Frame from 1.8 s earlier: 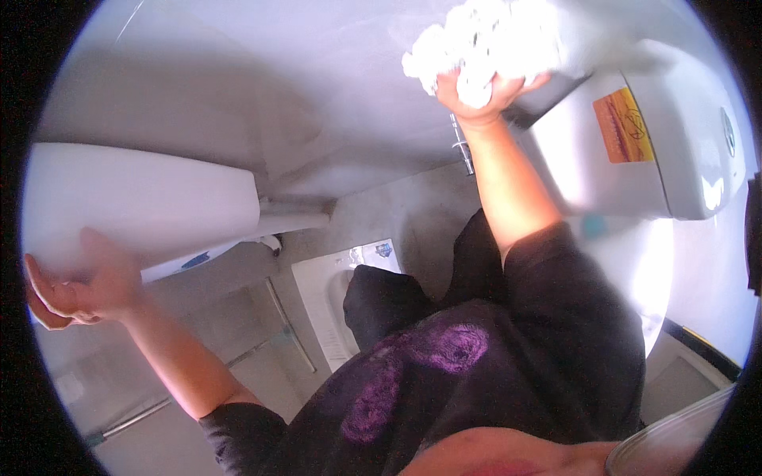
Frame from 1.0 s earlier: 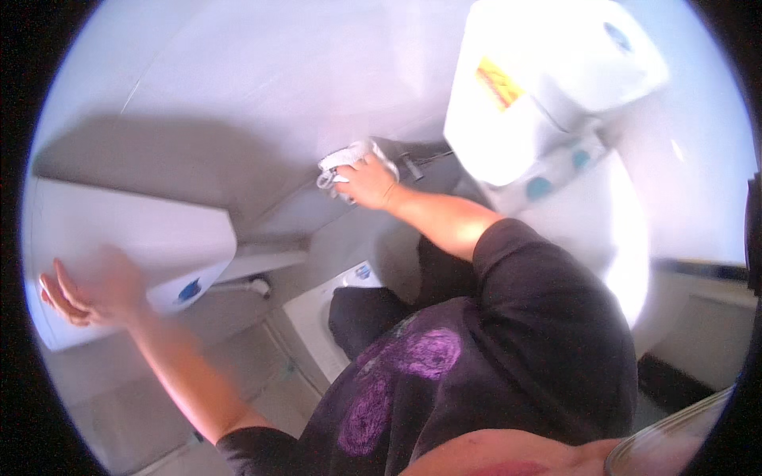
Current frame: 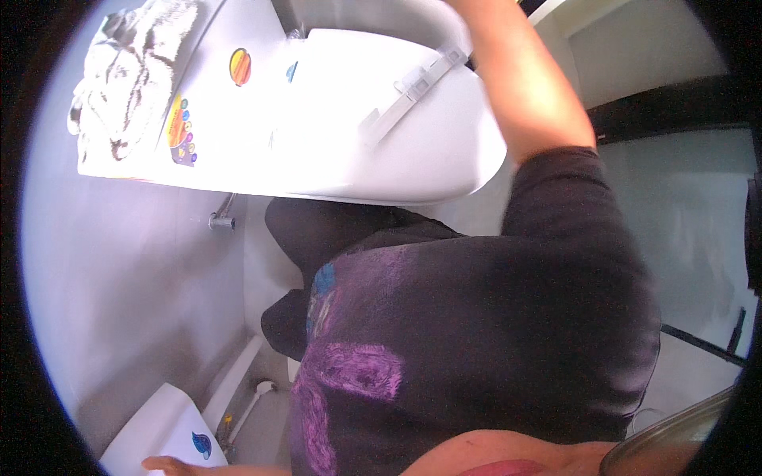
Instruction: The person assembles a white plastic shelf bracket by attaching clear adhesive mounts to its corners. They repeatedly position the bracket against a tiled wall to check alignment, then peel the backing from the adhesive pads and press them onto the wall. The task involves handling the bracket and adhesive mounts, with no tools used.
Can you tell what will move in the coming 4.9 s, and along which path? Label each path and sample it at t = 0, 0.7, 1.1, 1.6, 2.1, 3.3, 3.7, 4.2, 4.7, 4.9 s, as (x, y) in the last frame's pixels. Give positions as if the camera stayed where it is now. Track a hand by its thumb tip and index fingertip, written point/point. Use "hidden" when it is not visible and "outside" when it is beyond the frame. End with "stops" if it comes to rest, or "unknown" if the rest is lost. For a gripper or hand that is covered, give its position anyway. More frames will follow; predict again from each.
white plastic bracket with clear adhesive pads: (411, 93) (408, 96) (340, 159) (253, 291) (225, 369) (224, 387) (224, 384) (217, 380) (221, 366) (216, 376)
right hand: outside (437, 100)/(405, 80) (376, 147)/(339, 143) (302, 223)/(258, 241) (268, 307)/(221, 325) (251, 319)/(218, 340) (248, 311)/(219, 330) (238, 293)/(210, 305) (238, 277)/(216, 286) (209, 252)/(185, 272)

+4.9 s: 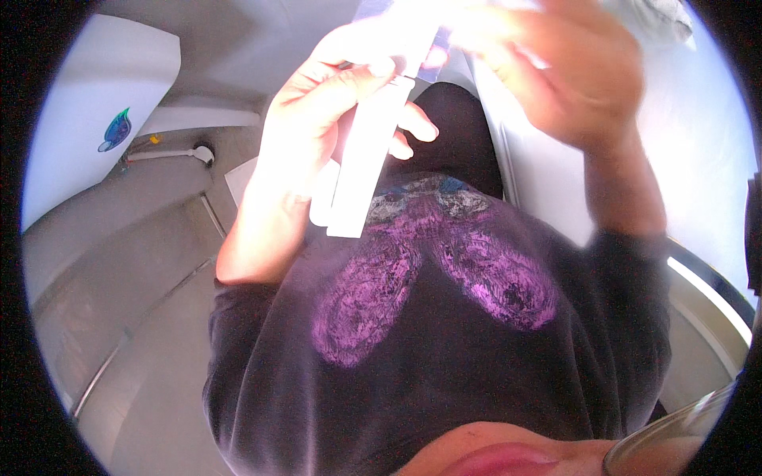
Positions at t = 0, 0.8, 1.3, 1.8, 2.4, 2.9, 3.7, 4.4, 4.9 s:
white plastic bracket with clear adhesive pads: (395, 65) (391, 50) (384, 54) (382, 47) (391, 43) (401, 29) (408, 40) (400, 47) (415, 66)
left hand: (378, 57)/(408, 39) (374, 37)/(432, 48) (376, 26)/(423, 43) (379, 31)/(412, 37) (308, 18)/(421, 35) (301, 14)/(425, 34) (373, 42)/(416, 41) (350, 24)/(413, 53) (374, 28)/(420, 76)
right hand: (501, 39)/(477, 6) (456, 69)/(438, 57) (455, 73)/(435, 61) (436, 59)/(421, 58) (433, 56)/(424, 59) (440, 49)/(449, 37) (438, 68)/(429, 61) (468, 59)/(461, 32) (462, 94)/(462, 73)

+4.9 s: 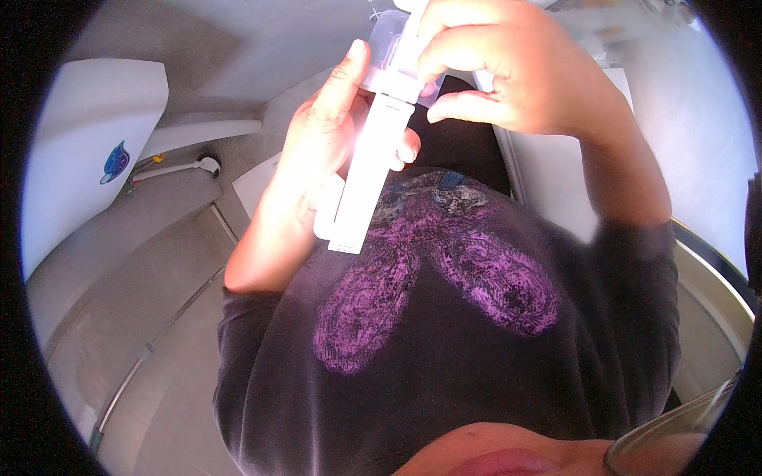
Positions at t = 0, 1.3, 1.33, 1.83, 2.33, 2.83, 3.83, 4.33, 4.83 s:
white plastic bracket with clear adhesive pads: (395, 77) (398, 53) (396, 51) (449, 68) (484, 78) (459, 96) (456, 88) (444, 88) (445, 69)
left hand: (347, 43)/(405, 83) (323, 41)/(395, 63) (324, 40)/(394, 61) (343, 54)/(420, 90) (336, 68)/(416, 109) (349, 82)/(411, 129) (378, 97)/(415, 123) (365, 98)/(408, 124) (362, 91)/(404, 116)
right hand: (446, 105)/(444, 82) (594, 97)/(589, 97) (593, 108)/(588, 107) (631, 93)/(636, 80) (574, 72)/outside (563, 70)/(540, 12) (518, 25)/(525, 18) (522, 16)/(520, 3) (509, 9)/(529, 8)

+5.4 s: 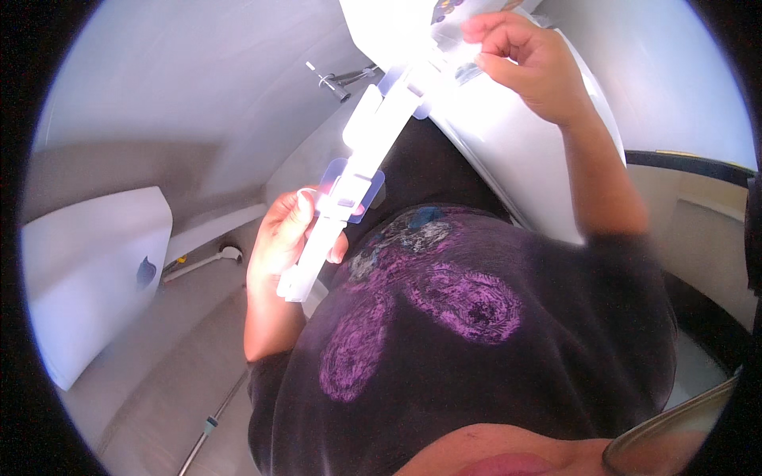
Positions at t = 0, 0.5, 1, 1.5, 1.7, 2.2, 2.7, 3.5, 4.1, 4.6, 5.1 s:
white plastic bracket with clear adhesive pads: (367, 157) (342, 140) (346, 138) (329, 137) (339, 137) (513, 28) outside (323, 3) (251, 62) (234, 81) (233, 78)
left hand: (295, 195)/(345, 198) (262, 177)/(319, 176) (252, 174)/(320, 181) (234, 190)/(298, 180) (245, 228)/(290, 161) (486, 96)/(475, 6) outside (286, 44)/(275, 28) (228, 101)/(221, 103) (217, 103)/(214, 102) (213, 106)/(207, 106)
right hand: (485, 57)/(482, 53) (561, 108)/(560, 106) (464, 56)/(473, 32) (400, 50)/(405, 41) (411, 50)/(414, 41) outside outside outside (290, 23)/(292, 15) (289, 22)/(290, 15) (284, 21)/(286, 14)

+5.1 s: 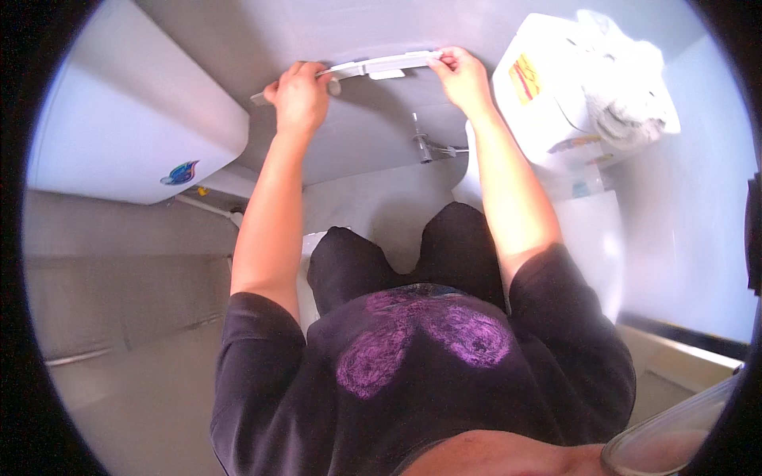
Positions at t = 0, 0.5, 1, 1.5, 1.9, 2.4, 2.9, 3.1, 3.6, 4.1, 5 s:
left hand: (325, 75)/(321, 70) (326, 74)/(320, 69) (324, 72)/(319, 66) (320, 63)/(314, 58) (317, 63)/(315, 59) (317, 63)/(314, 60) (317, 64)/(313, 59) (316, 65)/(313, 60) (318, 64)/(311, 58) (320, 70)/(315, 66) (320, 75)/(319, 71)

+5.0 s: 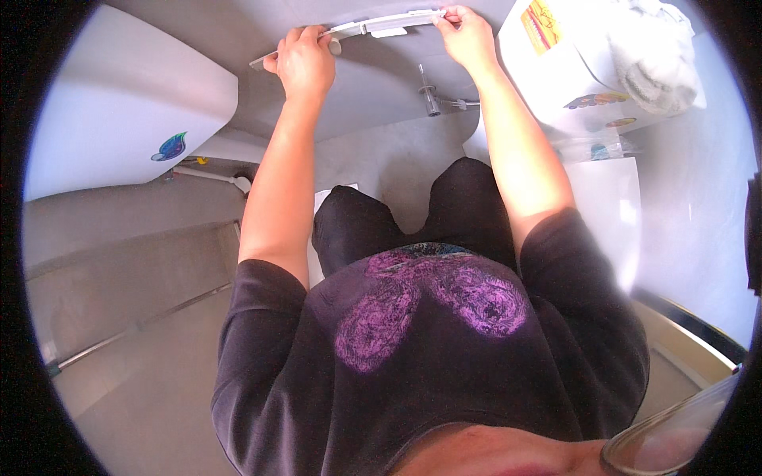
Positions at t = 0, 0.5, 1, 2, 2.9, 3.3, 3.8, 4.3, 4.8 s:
white plastic bracket with clear adhesive pads: (356, 27) (359, 32) (362, 33) (360, 28) (362, 33) (359, 31) (361, 31) (338, 46) (360, 33)

